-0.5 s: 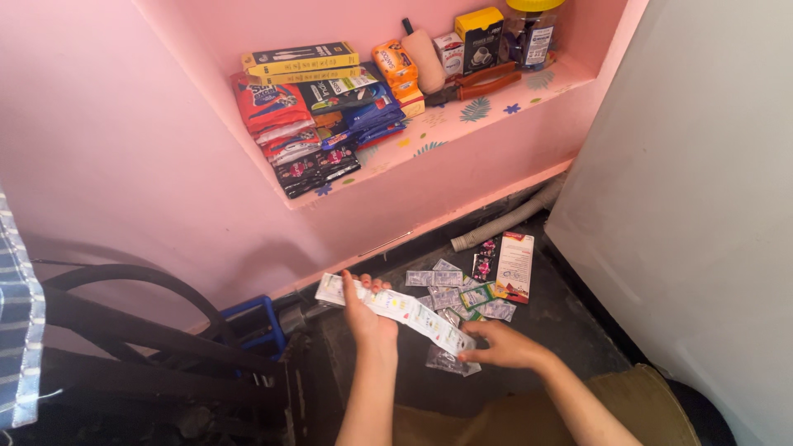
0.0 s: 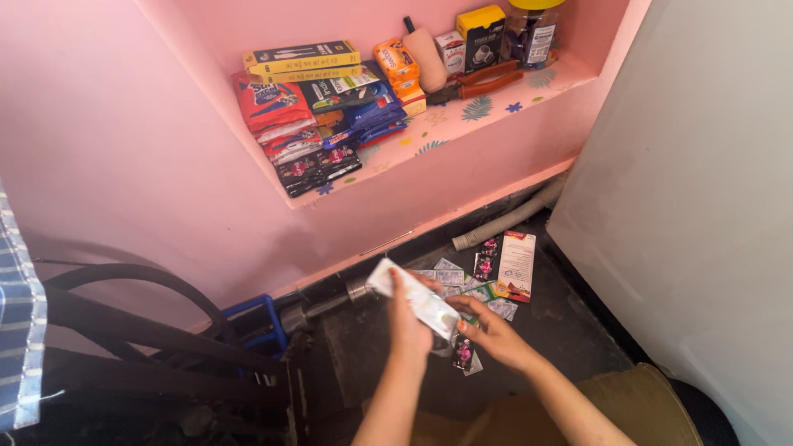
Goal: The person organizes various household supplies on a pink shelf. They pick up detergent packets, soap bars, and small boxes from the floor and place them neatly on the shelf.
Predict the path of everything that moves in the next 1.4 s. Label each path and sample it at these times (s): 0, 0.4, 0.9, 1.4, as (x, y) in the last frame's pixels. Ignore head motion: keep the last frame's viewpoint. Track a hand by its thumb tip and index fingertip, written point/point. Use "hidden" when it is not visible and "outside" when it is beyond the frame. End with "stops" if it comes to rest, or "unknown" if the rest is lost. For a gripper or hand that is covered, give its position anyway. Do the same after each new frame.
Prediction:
long strip of white sachets: (416, 301) (452, 301) (427, 312) (428, 297)
left hand: (392, 273)/(410, 278) (424, 275)/(448, 263) (402, 274)/(407, 276) (422, 275)/(421, 273)
right hand: (459, 327)/(451, 305) (468, 313)/(456, 312) (453, 351)/(449, 324) (465, 330)/(480, 298)

